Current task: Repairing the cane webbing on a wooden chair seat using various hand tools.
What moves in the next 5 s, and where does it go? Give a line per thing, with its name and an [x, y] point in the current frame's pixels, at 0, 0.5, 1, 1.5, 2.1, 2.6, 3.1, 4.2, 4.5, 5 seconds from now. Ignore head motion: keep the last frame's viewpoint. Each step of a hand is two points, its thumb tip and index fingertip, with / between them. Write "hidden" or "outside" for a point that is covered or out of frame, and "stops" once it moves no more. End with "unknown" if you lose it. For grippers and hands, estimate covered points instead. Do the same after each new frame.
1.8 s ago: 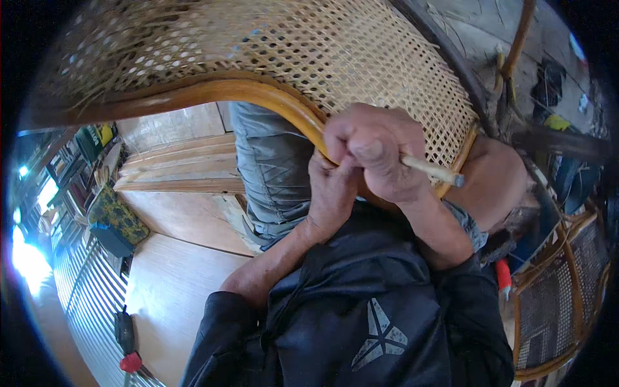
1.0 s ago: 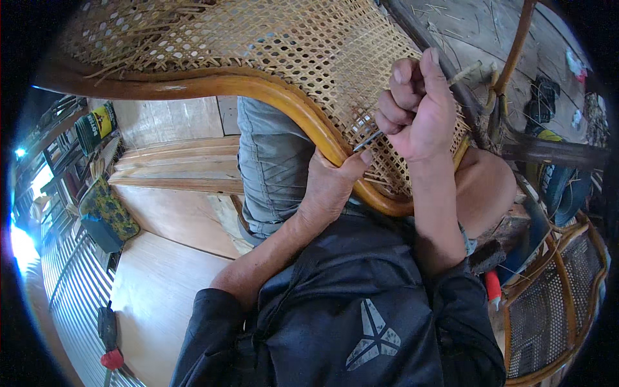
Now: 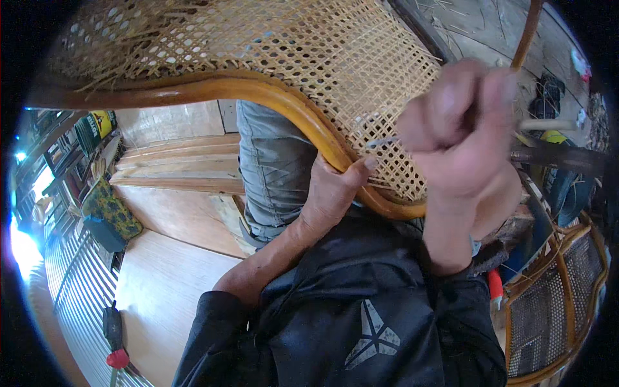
rattan chair with light cane webbing: [261, 44] [265, 45] [261, 39] [251, 35] [238, 7] outside outside outside outside outside
awl with pale wooden handle: [474, 133] [425, 103] [469, 144] [480, 125] [564, 195] [578, 178] [563, 167] [466, 252] [464, 257] [464, 257]
left hand: [369, 158]/[360, 144] [370, 156]/[362, 142] [367, 155]/[361, 140] [356, 152]/[348, 138] [338, 134]/[338, 135] [331, 123]/[334, 134] [321, 119]/[324, 127] [337, 124]/[301, 147] [333, 125]/[294, 148] [330, 125]/[294, 149]
right hand: [491, 79]/[430, 109] [437, 45]/[404, 77] [468, 91]/[412, 124] [501, 76]/[470, 88] [596, 176]/[580, 164] [589, 167]/[585, 151] [583, 157]/[576, 142] [457, 248]/[459, 246] [487, 267]/[485, 263] [509, 267]/[508, 265]

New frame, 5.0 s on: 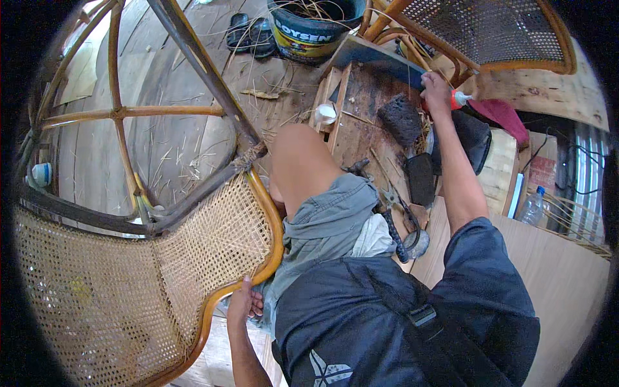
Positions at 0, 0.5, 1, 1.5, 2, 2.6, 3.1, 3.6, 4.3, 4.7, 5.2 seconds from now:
long thin cane strip: [426, 73] [423, 85] [429, 75] [440, 83] [341, 108] [248, 160] [244, 167] [184, 229] [219, 213] [201, 237] [170, 283]
hammer with dark wrapped handle: [387, 218] [387, 218] [387, 218] [387, 218] [387, 218] [387, 218] [387, 218] [387, 218] [387, 218] [393, 192] [391, 196]
metal scissors with dark loop handles: [400, 208] [400, 208] [400, 208] [400, 208] [400, 208] [400, 208] [400, 208] [400, 208] [400, 208] [406, 194] [411, 202]
left hand: [245, 277]/[258, 299] [245, 286]/[245, 303] [267, 267]/[261, 273] [277, 268]/[269, 271] [281, 247]/[263, 232] [230, 258]/[230, 255] [221, 251]/[223, 249] [219, 263]/[211, 253] [219, 268]/[221, 254] [212, 270]/[215, 255] [149, 312]/[147, 302]
right hand: [420, 80]/[420, 81] [419, 75]/[420, 72] [427, 70]/[424, 69] [451, 54]/[450, 51] [347, 23]/[327, 20] [258, 109]/[255, 105] [267, 105]/[261, 103] [381, 98]/[379, 94] [396, 228]/[401, 231] [400, 217]/[406, 206] [370, 212]/[372, 200]

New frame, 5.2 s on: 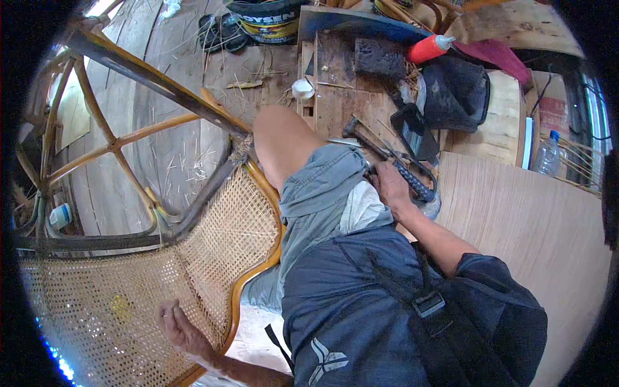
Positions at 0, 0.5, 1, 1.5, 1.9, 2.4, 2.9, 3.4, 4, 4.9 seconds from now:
long thin cane strip: [189, 281] hidden hidden hidden hidden [251, 310] [265, 248] [244, 236] [302, 330] [237, 216]
knife with black handle: hidden hidden [402, 91] [403, 87] [368, 127] [294, 213] [281, 248] [280, 280] [298, 189] [270, 264]
left hand: [173, 310]/[171, 302] [263, 282]/[260, 271] [257, 258]/[257, 254] [264, 258]/[264, 254] [261, 259]/[261, 257] [274, 270]/[270, 262] [280, 279]/[282, 274] [273, 276]/[274, 269] [292, 333]/[297, 331] [271, 274]/[275, 269]
right hand: [374, 178]/[374, 166] [370, 168]/[371, 161] [384, 169]/[384, 164] [390, 98]/[396, 87] [395, 92]/[394, 83] [284, 208]/[279, 199] [253, 240]/[252, 234] [273, 280]/[277, 272] [265, 164]/[272, 174] [257, 267]/[264, 259]

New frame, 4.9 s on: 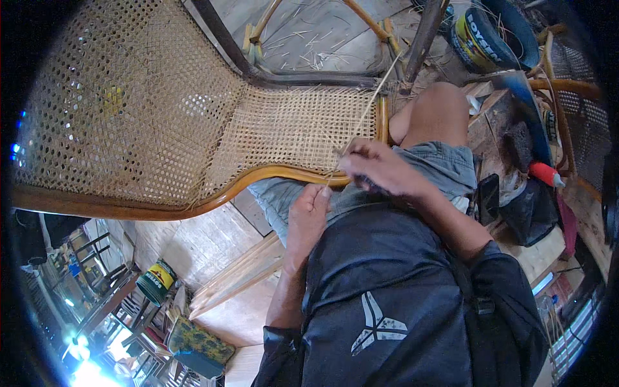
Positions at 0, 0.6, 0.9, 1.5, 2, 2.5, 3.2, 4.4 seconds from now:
long thin cane strip: [366, 114] [356, 120] [333, 178] [262, 135] [248, 12] hidden hidden [368, 100]
dark grooved block: [516, 145] [516, 145] [516, 145] [516, 145] [516, 145] [514, 136] [372, 111] [354, 137]
knife with black handle: [364, 178] [361, 192] [402, 164] [492, 161] [491, 148] [489, 159] stops
left hand: [326, 188]/[329, 189] [320, 190]/[323, 193] [284, 238]/[286, 246] [246, 234]/[251, 230] [253, 80]/[266, 74] [276, 133]/[281, 126] [334, 131]/[338, 122] [339, 154]/[346, 169]
right hand: [341, 168]/[343, 169] [335, 175]/[338, 179] [375, 133]/[377, 147] [496, 147]/[495, 151] [490, 143]/[491, 148] [503, 146]/[527, 138] [389, 132]/[384, 105] [364, 135]/[349, 130]

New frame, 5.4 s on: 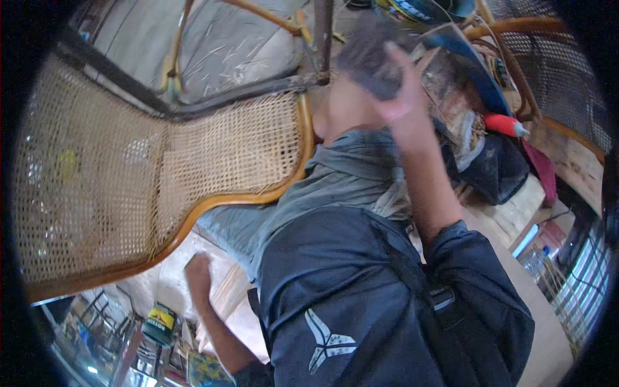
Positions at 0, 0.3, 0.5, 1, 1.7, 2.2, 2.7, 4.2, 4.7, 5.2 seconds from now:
rattan chair with light cane webbing: [164, 145] [164, 145] [162, 151] [164, 140] [157, 145] [162, 137] [167, 132] [177, 138] stops
dark grooved block: [372, 56] [453, 78] [461, 99] stops
pointed steel weaving tool: hidden hidden hidden hidden hidden hidden [396, 139] [252, 119] [285, 96] [292, 96]
left hand: [201, 261]/[202, 261] [113, 332]/[109, 326] [84, 294]/[84, 282] [74, 266]/[73, 249] [106, 291]/[102, 272] [124, 278]/[121, 260] [95, 299]/[91, 281] [254, 117]/[256, 120] [271, 82]/[265, 91] [276, 83]/[270, 87]
right hand: [391, 50]/[383, 44] [466, 77]/[460, 78] [474, 73]/[481, 73] [299, 131]/[304, 126] [298, 102]/[305, 86] [289, 114]/[290, 94] [432, 154]/[433, 155] [354, 50]/[354, 50] [316, 71]/[324, 78] [318, 70]/[322, 69]

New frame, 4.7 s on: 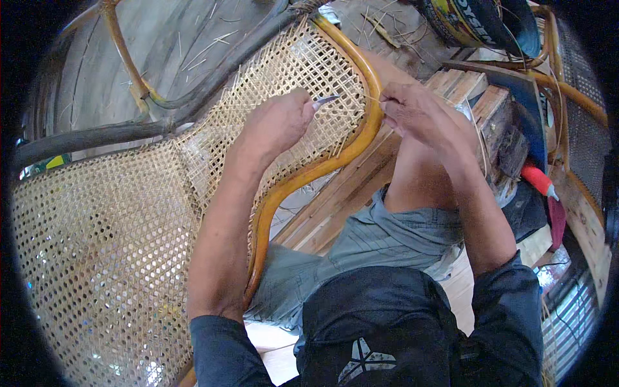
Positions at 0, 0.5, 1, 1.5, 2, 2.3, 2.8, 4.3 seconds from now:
long thin cane strip: [406, 106] [407, 102] [470, 119] [407, 101] [406, 99] [471, 118] [470, 139] [455, 149]
pointed steel weaving tool: [315, 104] [323, 105] [314, 100] [334, 109] [296, 120] [321, 102] [298, 65] [271, 57]
left hand: [314, 106]/[301, 112] [321, 107]/[308, 108] [310, 100]/[299, 98] [323, 108]/[311, 110] [330, 117]/[326, 120] [315, 104]/[307, 107] [343, 92]/[337, 89] [317, 90]/[309, 84]
right hand: [380, 102]/[386, 110] [378, 96]/[380, 92] [371, 109]/[376, 109] [379, 99]/[380, 95] [371, 92]/[370, 90] [374, 98]/[377, 99] [373, 112]/[377, 107] [358, 108]/[367, 115]

